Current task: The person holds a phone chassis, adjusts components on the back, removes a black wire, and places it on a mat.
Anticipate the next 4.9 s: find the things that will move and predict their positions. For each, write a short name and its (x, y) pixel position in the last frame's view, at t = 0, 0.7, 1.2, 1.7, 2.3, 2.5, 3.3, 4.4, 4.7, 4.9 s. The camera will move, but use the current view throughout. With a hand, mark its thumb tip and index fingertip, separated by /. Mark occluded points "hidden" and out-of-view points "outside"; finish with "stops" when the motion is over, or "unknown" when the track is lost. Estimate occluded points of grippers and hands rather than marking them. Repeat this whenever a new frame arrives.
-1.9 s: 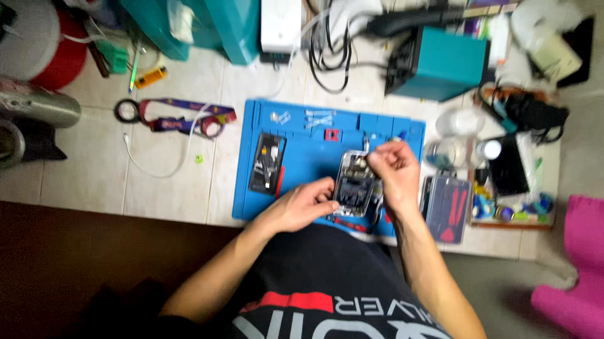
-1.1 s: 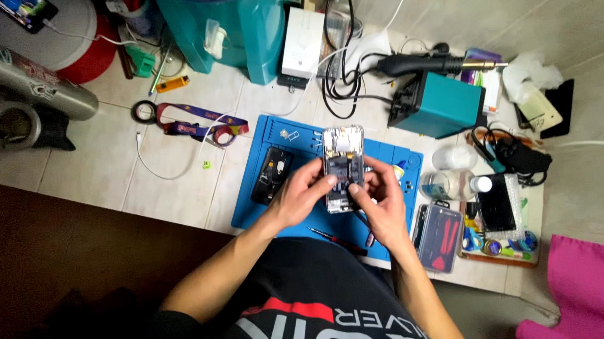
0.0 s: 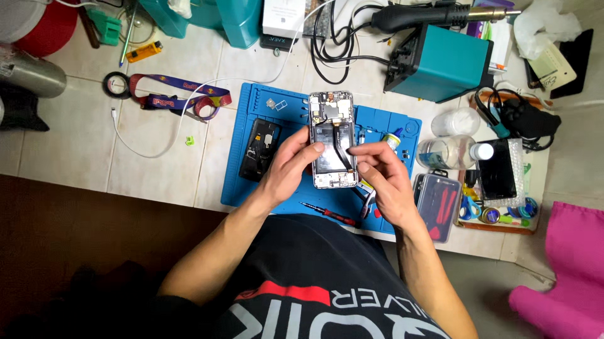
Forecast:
open smartphone chassis: (332, 139) (324, 135) (320, 139) (320, 141) (318, 138) (317, 135) (322, 147) (321, 162) stops
left hand: (328, 142)/(339, 136) (323, 151)/(322, 145) (321, 155)/(318, 147) (321, 160)/(318, 150) (318, 155)/(315, 148) (316, 147)/(314, 139) (323, 153)/(326, 149) (316, 161)/(311, 158) (309, 157)/(309, 155) (307, 156)/(306, 154)
right hand: (363, 165)/(352, 147) (355, 169)/(371, 151) (348, 169)/(360, 153) (344, 167)/(347, 157) (350, 166)/(347, 159) (354, 166)/(359, 154) (345, 174)/(352, 157) (331, 184)/(331, 179) stops

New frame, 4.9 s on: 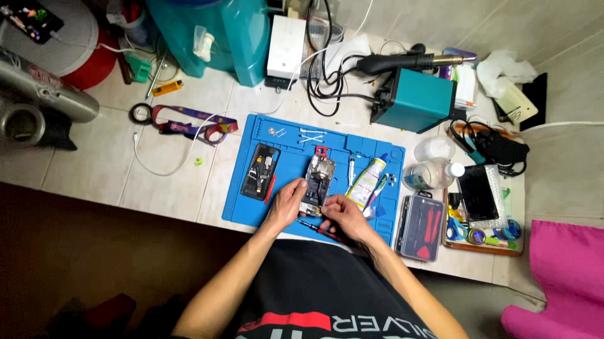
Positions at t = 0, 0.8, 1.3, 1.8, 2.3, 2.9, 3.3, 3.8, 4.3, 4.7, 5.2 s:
right hand: (322, 211)/(323, 206) (324, 209)/(323, 199) (323, 205)/(322, 196) (322, 206)/(319, 196) (322, 203)/(319, 194) (324, 201)/(322, 193) (327, 201)/(324, 192) stops

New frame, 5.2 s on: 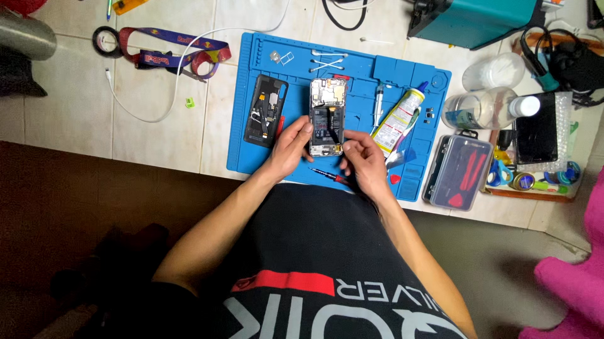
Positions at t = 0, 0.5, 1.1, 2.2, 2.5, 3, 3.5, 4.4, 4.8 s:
open smartphone chassis: (327, 118) (325, 115) (329, 120) (329, 132) (330, 131) (330, 128) (330, 129) (349, 164) (351, 162)
left hand: (311, 124)/(316, 115) (316, 132)/(322, 121) (318, 135)/(326, 123) (319, 140)/(321, 127) (319, 137)/(321, 125) (319, 137)/(319, 124) (319, 137)/(322, 123) (328, 183)/(336, 167) (330, 179)/(337, 167)
right hand: (346, 146)/(344, 133) (355, 145)/(356, 133) (350, 146)/(357, 135) (337, 156)/(337, 139) (353, 156)/(337, 159) (352, 160)/(339, 156) (340, 153)/(340, 146) (375, 169)/(398, 124) (377, 167)/(401, 123)

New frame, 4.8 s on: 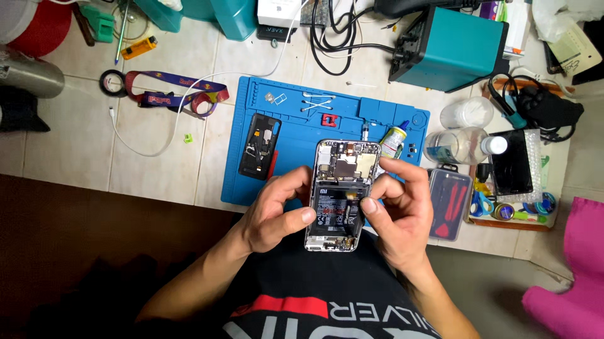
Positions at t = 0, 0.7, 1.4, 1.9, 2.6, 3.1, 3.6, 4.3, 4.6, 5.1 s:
open smartphone chassis: (341, 195) (337, 174) (334, 170) (332, 168) (338, 169) (338, 169) (335, 168) (327, 178) (329, 177) (336, 177)
left hand: (321, 212)/(328, 199) (335, 169)/(329, 176) (329, 160)/(320, 172) (321, 151)/(320, 168) (328, 156)/(331, 168) (326, 155)/(331, 168) (330, 164)/(327, 165) (328, 174)/(322, 167) (328, 172)/(323, 167) (335, 168)/(335, 167)
right hand: (365, 199)/(386, 159) (353, 184)/(356, 159) (351, 181)/(354, 157) (348, 171)/(350, 154) (355, 174)/(356, 155) (354, 174)/(355, 152) (367, 155)/(377, 129) (348, 139)/(351, 138) (347, 140)/(351, 138) (366, 141)/(370, 140)

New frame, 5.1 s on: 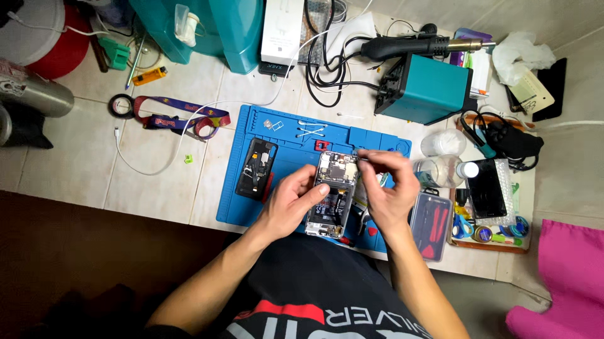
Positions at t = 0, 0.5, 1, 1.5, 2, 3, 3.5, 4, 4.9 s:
open smartphone chassis: (332, 194) (339, 196) (336, 197) (325, 173) (329, 170) (318, 163) (320, 164) stops
left hand: (331, 186)/(331, 185) (337, 186)/(337, 186) (333, 190)/(333, 189) (320, 164)/(324, 157) (323, 166)/(328, 158) (322, 182)/(310, 155) (323, 185)/(311, 159) (323, 187)/(314, 162) (324, 186)/(313, 165)
right hand: (359, 162)/(362, 161) (374, 164)/(390, 155) (370, 164)/(385, 155) (356, 185)/(358, 160) (342, 196)/(346, 168) (335, 202)/(350, 196) (334, 201)/(347, 187) (333, 200)/(346, 182) (324, 198)/(340, 185)

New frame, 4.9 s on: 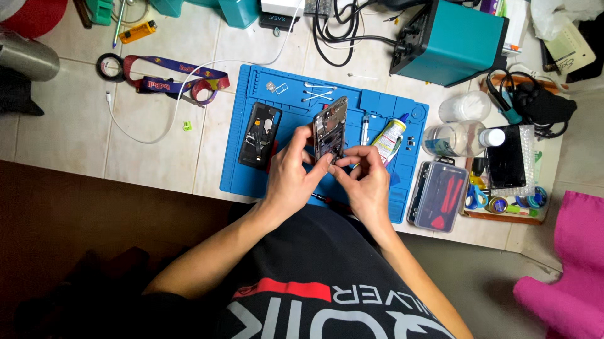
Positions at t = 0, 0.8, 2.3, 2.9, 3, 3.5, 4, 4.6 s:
open smartphone chassis: (330, 133) (319, 125) (333, 119) (340, 113) (341, 114) stops
left hand: (330, 157)/(318, 133) (324, 142)/(310, 115) (328, 135)/(312, 88) (341, 175)/(318, 92) (342, 174)/(316, 90) (335, 169)/(318, 97) (327, 165)/(314, 96) (332, 168)/(319, 97)
right hand: (330, 169)/(346, 154) (334, 174)/(342, 165) (353, 165)/(357, 147) (353, 169)/(358, 146) stops

